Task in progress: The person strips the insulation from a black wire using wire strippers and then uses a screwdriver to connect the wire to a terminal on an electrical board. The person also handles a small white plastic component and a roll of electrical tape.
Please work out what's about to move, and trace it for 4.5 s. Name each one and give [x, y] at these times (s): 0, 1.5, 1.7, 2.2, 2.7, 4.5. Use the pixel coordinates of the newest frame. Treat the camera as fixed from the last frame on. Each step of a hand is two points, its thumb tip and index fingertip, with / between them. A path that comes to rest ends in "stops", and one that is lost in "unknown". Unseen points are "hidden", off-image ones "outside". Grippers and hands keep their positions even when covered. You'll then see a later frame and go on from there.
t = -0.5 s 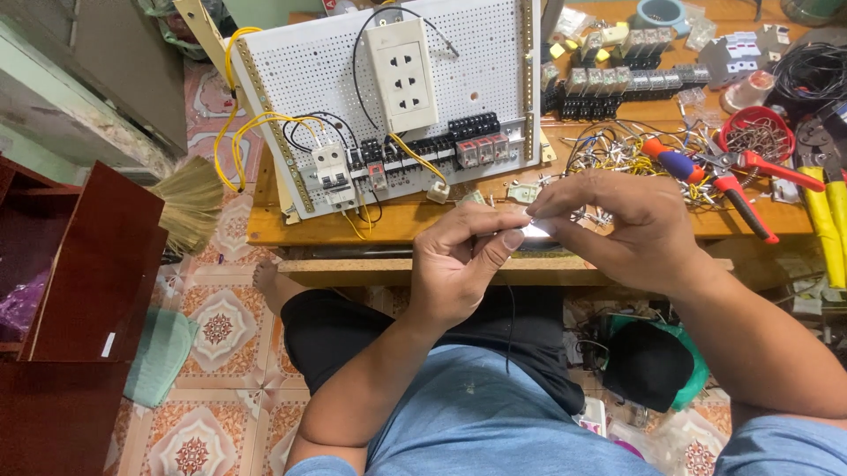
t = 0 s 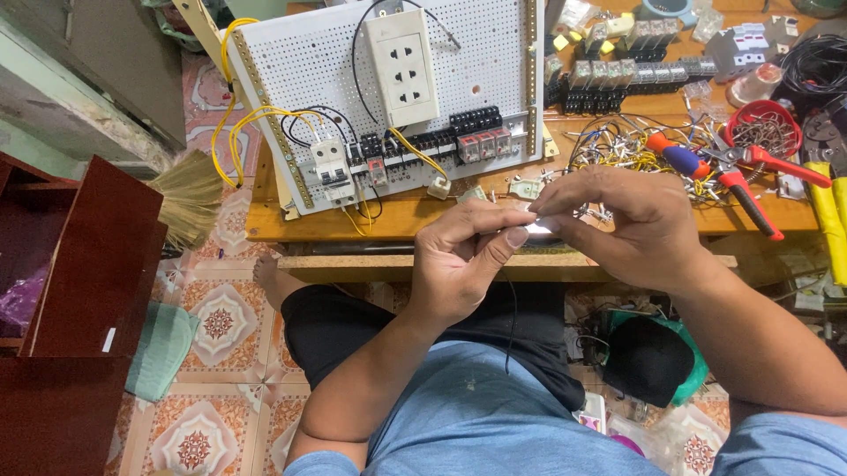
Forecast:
short black wire: [515, 301] [527, 272] [525, 274] [517, 270] [528, 280] [564, 236]
small metal crimp terminal: hidden hidden [545, 215] [542, 222] [546, 224] [535, 198]
left hand: [523, 233]/[527, 216] [532, 233]/[533, 209] [533, 231]/[536, 211] [540, 238]/[538, 220] [537, 236]/[541, 224] [534, 219]/[539, 189]
right hand: [545, 221]/[547, 216] [552, 209]/[547, 208] [556, 208]/[549, 206] [553, 221]/[552, 217] [556, 227]/[558, 221] outside/[833, 228]

